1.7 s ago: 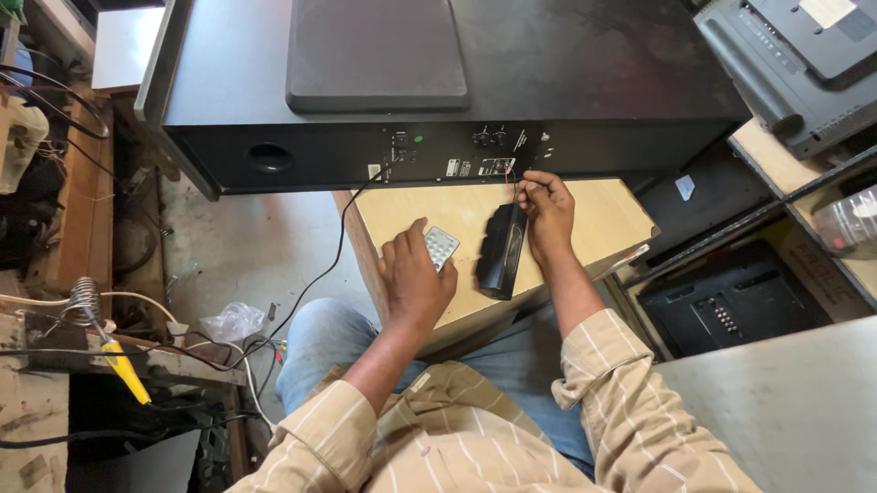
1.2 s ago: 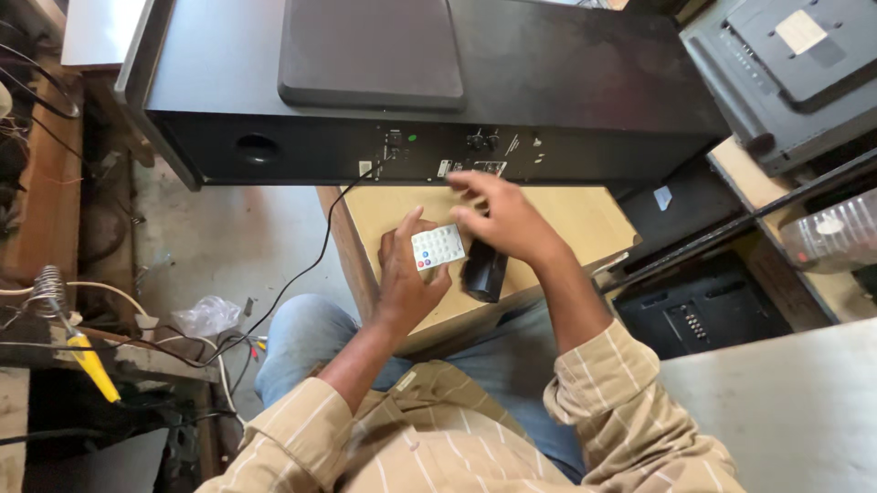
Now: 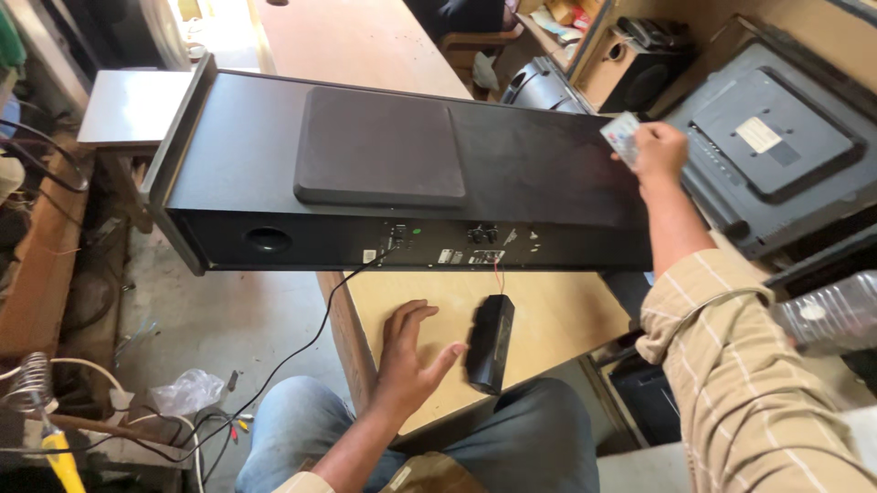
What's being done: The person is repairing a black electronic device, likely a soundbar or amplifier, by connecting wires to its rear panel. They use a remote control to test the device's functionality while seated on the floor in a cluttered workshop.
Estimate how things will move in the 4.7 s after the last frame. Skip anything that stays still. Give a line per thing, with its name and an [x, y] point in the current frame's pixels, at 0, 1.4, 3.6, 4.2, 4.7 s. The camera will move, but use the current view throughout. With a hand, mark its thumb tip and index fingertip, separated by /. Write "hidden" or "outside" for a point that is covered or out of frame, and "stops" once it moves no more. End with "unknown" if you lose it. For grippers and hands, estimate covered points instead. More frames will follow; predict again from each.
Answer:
small white remote control: [623, 138] [649, 132] hidden [608, 83] [616, 77]
left hand: [459, 347]/[434, 310] [461, 328]/[451, 294] [376, 35]/[376, 57] [380, 40]/[379, 67] [398, 70]/[381, 67]
right hand: [639, 128]/[630, 129] [665, 125]/[662, 124] [624, 92]/[620, 93] [622, 79]/[613, 80] [625, 75]/[625, 74]

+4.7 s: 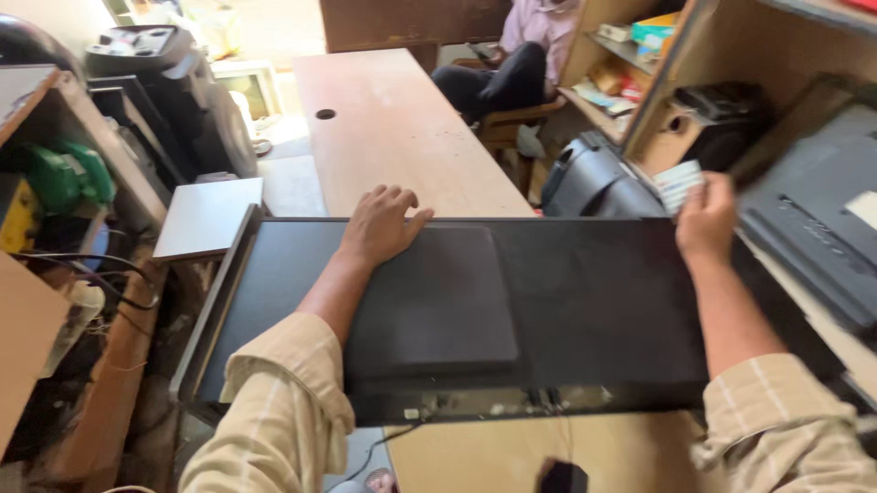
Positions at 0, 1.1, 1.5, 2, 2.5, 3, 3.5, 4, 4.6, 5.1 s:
small white remote control: [681, 186] [627, 479] [612, 451] [590, 441] [455, 490] [461, 488] outside outside stops
left hand: [428, 211]/[410, 205] outside/[485, 484] outside outside/[491, 492] [470, 484]/[464, 469] [477, 491]/[474, 475] outside/[461, 448] outside/[471, 458] outside/[468, 457] outside/[470, 464]
right hand: [692, 185]/[691, 183] [631, 472]/[627, 455] [620, 450]/[611, 432] [601, 461]/[597, 436] [602, 432]/[600, 424] [606, 392]/[600, 407] [605, 418]/[601, 424] [596, 414]/[605, 431] [593, 417]/[597, 435] [595, 426]/[596, 434]

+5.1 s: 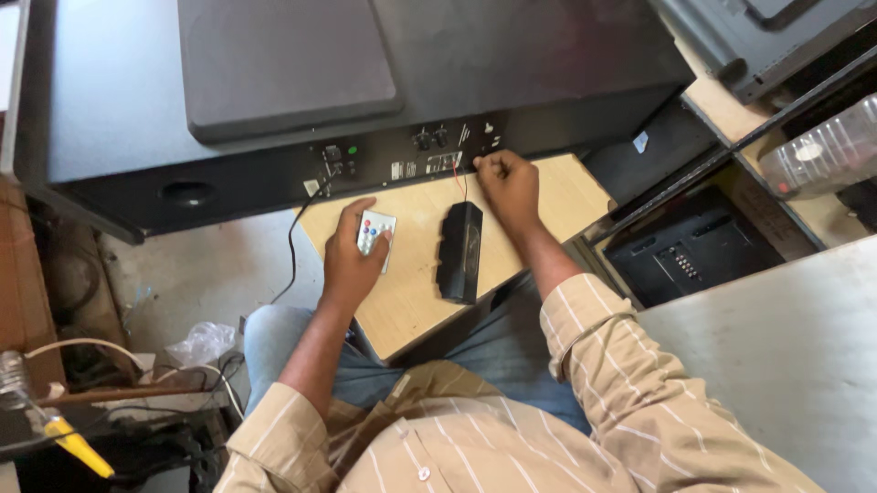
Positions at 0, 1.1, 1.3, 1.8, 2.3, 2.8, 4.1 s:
left hand: [387, 236]/[372, 202] [393, 236]/[381, 210] [391, 235]/[380, 209] [391, 236]/[382, 211] stops

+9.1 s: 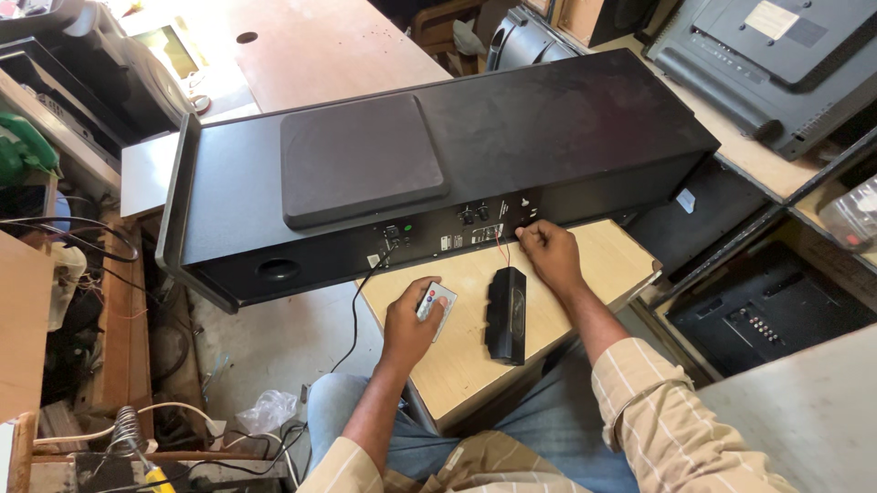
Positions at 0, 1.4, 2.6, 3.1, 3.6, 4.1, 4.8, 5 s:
right hand: [518, 231]/[523, 241] [530, 227]/[536, 232] [537, 227]/[536, 213] [529, 236]/[530, 213] stops

